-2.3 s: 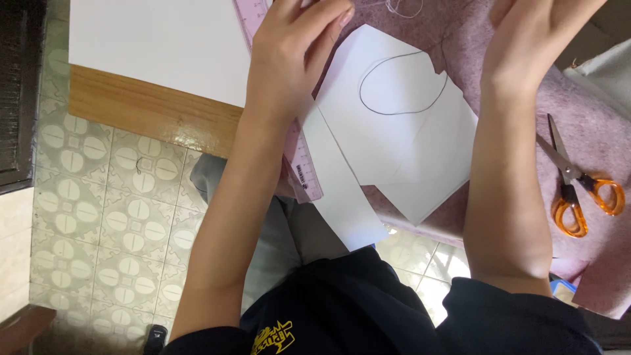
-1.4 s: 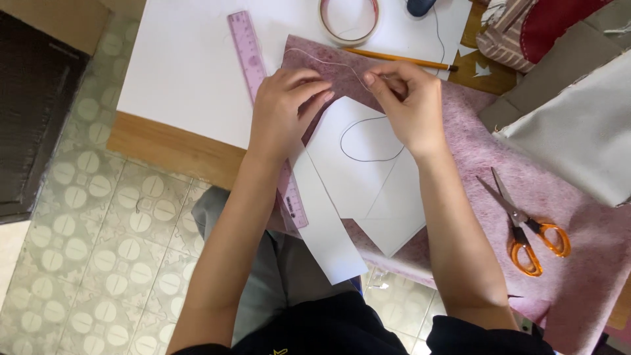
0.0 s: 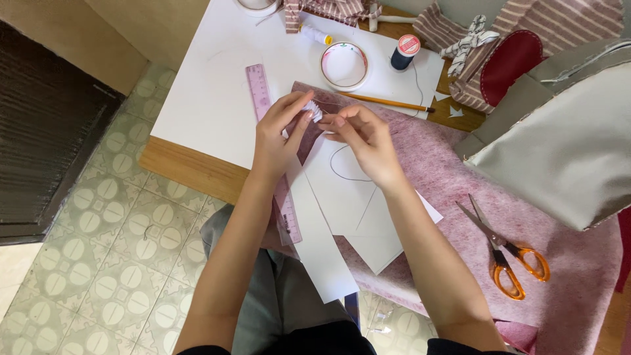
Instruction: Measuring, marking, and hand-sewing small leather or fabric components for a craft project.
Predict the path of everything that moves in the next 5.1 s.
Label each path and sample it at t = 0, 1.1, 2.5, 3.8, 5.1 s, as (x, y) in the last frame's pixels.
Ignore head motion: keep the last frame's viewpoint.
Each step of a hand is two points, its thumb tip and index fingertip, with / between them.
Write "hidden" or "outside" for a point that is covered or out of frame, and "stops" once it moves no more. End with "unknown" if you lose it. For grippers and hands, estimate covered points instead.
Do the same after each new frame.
small white accordion-folded paper: (313, 110) (303, 107) (302, 117) (301, 115) (307, 116)
left hand: (311, 112)/(312, 91) (299, 109)/(307, 95) (288, 111)/(301, 97) (288, 113)/(299, 101) (300, 116)/(307, 101)
right hand: (339, 118)/(335, 120) (334, 119)/(334, 113) (330, 122)/(325, 117) (328, 121)/(323, 118) (325, 122)/(322, 115)

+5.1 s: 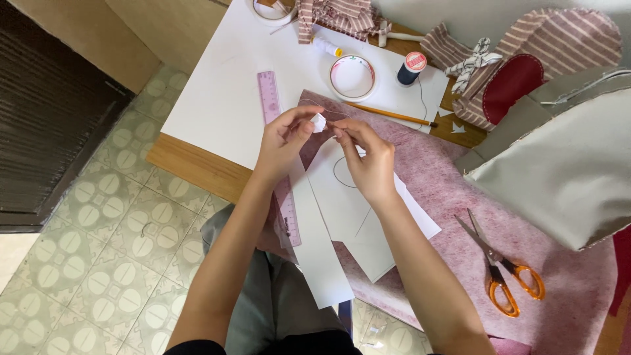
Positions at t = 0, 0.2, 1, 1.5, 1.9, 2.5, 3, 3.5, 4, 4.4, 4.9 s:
small white accordion-folded paper: (318, 122) (319, 126) (292, 103) (289, 63) (314, 58) (349, 51) (365, 65) (368, 72) (366, 74) (366, 74) (372, 71)
sewing needle with white thread: (329, 125) (330, 128) (339, 114) hidden hidden hidden (362, 79) (366, 80) (365, 81) (365, 81) (369, 85)
left hand: (313, 122)/(320, 109) (316, 123)/(324, 113) (288, 102)/(299, 94) (283, 56)/(293, 52) (338, 44)/(344, 47) (342, 41)/(355, 44) (364, 56)/(376, 63) (362, 64)/(369, 66) (361, 67)/(368, 68) (361, 67)/(368, 69) (372, 66)/(377, 64)
right hand: (336, 129)/(334, 122) (337, 129)/(336, 123) (353, 120)/(351, 116) (383, 100)/(377, 100) (402, 93)/(395, 96) (365, 96)/(367, 94) (378, 86)/(383, 90) stops

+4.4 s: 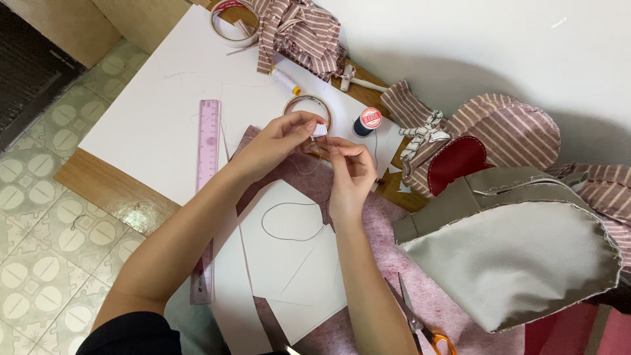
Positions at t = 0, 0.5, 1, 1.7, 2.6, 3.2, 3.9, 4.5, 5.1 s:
small white accordion-folded paper: (319, 130) (323, 133) (324, 135) (323, 137) (321, 135) (331, 146) (316, 143) (308, 130) (302, 116)
left hand: (314, 125)/(323, 123) (322, 130)/(330, 124) (326, 134)/(332, 130) (324, 136)/(330, 130) (319, 132)/(326, 124) (327, 175)/(332, 123) (325, 156)/(322, 136) (316, 139)/(312, 127) (312, 122)/(314, 105)
right hand: (333, 147)/(338, 155) (334, 147)/(338, 153) (332, 145)/(333, 145) (325, 144)/(327, 141) (329, 144)/(329, 136) (335, 145)/(338, 134) (321, 150)/(327, 139) (320, 148)/(322, 143) (329, 146)/(329, 144)

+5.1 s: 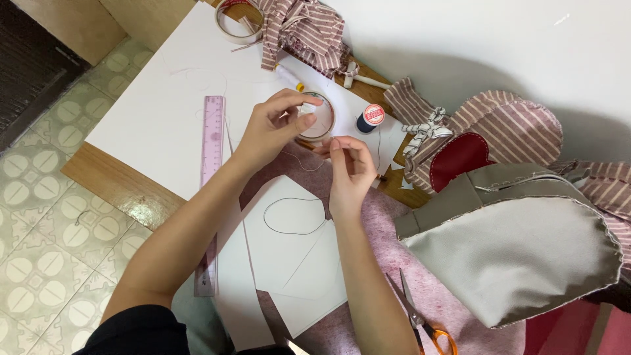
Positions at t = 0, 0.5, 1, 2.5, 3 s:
small white accordion-folded paper: (307, 110) (308, 111) (314, 111) (332, 138) (314, 108)
left hand: (317, 117)/(319, 100) (318, 120)/(318, 100) (311, 101)/(326, 95) (329, 134)/(347, 130) (309, 107)/(327, 107)
right hand: (333, 142)/(334, 140) (339, 140)/(339, 139) (345, 140)/(331, 144) (343, 139)/(345, 132) (346, 139)/(344, 134)

